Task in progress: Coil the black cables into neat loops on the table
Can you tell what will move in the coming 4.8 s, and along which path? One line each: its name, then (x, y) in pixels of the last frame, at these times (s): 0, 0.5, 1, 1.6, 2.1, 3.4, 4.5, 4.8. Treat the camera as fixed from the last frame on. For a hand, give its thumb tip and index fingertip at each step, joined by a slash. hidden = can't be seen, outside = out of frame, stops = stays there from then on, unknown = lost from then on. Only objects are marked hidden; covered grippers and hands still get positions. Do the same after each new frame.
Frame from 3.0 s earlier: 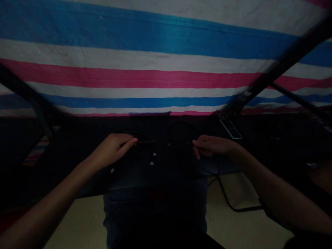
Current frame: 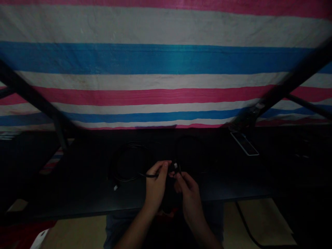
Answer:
black cable: (171, 173) (176, 173) (167, 172) (162, 177) (167, 188) (164, 169) (155, 158) (160, 156)
left hand: (168, 161)/(172, 163) (178, 180)/(178, 171) (173, 166)/(173, 164) (148, 153)/(148, 161) (168, 173)/(168, 188) (152, 163)/(148, 168) (136, 136)/(133, 153) (143, 134)/(140, 151)
right hand: (178, 172)/(174, 177) (180, 153)/(176, 159) (170, 175)/(167, 180) (178, 183)/(177, 190) (172, 181)/(172, 189) (179, 168)/(173, 175) (186, 198)/(180, 183) (179, 209)/(174, 192)

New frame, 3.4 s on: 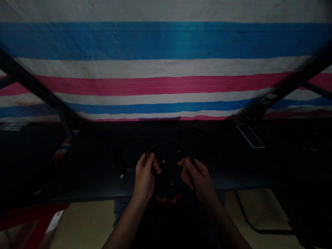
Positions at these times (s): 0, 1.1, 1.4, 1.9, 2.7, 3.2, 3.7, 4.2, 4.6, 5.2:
black cable: (169, 159) (160, 148) (165, 146) (164, 148) (181, 164) (161, 150) (160, 148) (180, 148) (177, 156) (172, 153)
left hand: (157, 153)/(153, 159) (141, 126)/(138, 143) (149, 124)/(146, 140) (140, 130)/(146, 142) (184, 152)/(179, 162) (141, 128)/(142, 133) (133, 136)/(133, 148) (160, 160)/(163, 160) (158, 157)/(162, 161) (161, 149)/(153, 152)
right hand: (185, 159)/(178, 165) (191, 187)/(185, 173) (184, 197)/(178, 181) (186, 157)/(180, 145) (181, 165)/(183, 171) (188, 176)/(187, 180) (210, 177)/(199, 189) (201, 160)/(186, 167) (196, 157)/(189, 162) (190, 161)/(188, 159)

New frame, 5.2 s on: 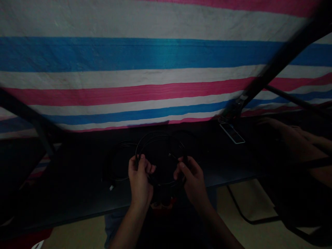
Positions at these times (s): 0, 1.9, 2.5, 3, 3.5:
black cable: (161, 158) (190, 153) (185, 142) (186, 146) (186, 146)
left hand: (149, 154)/(141, 159) (177, 153)/(176, 146) (176, 140)/(173, 130) (141, 154)/(138, 149) (124, 178)/(121, 173)
right hand: (178, 163)/(177, 161) (198, 144)/(200, 142) (196, 144)/(196, 142) (203, 158)/(199, 156) (153, 183)/(152, 172)

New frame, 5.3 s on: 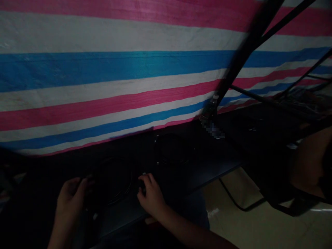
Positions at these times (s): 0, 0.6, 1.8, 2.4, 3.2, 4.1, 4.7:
black cable: (113, 180) (113, 164) (112, 191) (124, 183) (105, 230) (119, 197) (134, 220)
left hand: (88, 179)/(83, 179) (86, 165)/(82, 174) (103, 204)/(100, 208) (107, 182)/(104, 176) (71, 206)/(73, 205) (88, 171)/(81, 187) (121, 193)/(112, 209)
right hand: (141, 190)/(137, 179) (148, 165)/(139, 164) (122, 170)/(121, 170) (131, 163)/(128, 162) (147, 196)/(149, 211) (153, 199)/(163, 206) (166, 191)/(178, 203)

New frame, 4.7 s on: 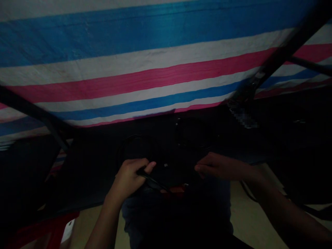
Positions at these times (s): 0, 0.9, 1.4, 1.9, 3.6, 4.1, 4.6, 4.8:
black cable: (165, 187) (168, 199) (172, 195) (169, 204) (207, 179) (230, 193) (189, 197) (201, 200)
left hand: (152, 163)/(145, 175) (161, 168)/(151, 185) (168, 165)/(159, 180) (120, 154)/(123, 164) (151, 209)/(154, 198) (158, 231)/(164, 217) (146, 195)/(150, 187) (175, 199)/(179, 212)
right hand: (194, 169)/(204, 182) (186, 203)/(194, 213) (192, 186)/(195, 211) (230, 170)/(232, 185) unknown

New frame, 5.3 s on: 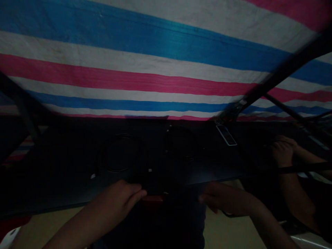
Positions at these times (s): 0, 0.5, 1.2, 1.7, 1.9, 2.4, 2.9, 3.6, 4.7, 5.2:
black cable: (171, 196) (166, 206) (159, 207) (159, 210) (157, 217) (155, 219) (152, 226) (150, 219) (144, 217) (153, 215)
left hand: (145, 195)/(141, 208) (142, 205)/(138, 213) (153, 207)/(154, 216) (145, 212)/(149, 220) (147, 214)/(151, 224) (140, 220)/(146, 226) (146, 224)/(151, 230) (149, 217)/(150, 228) unknown

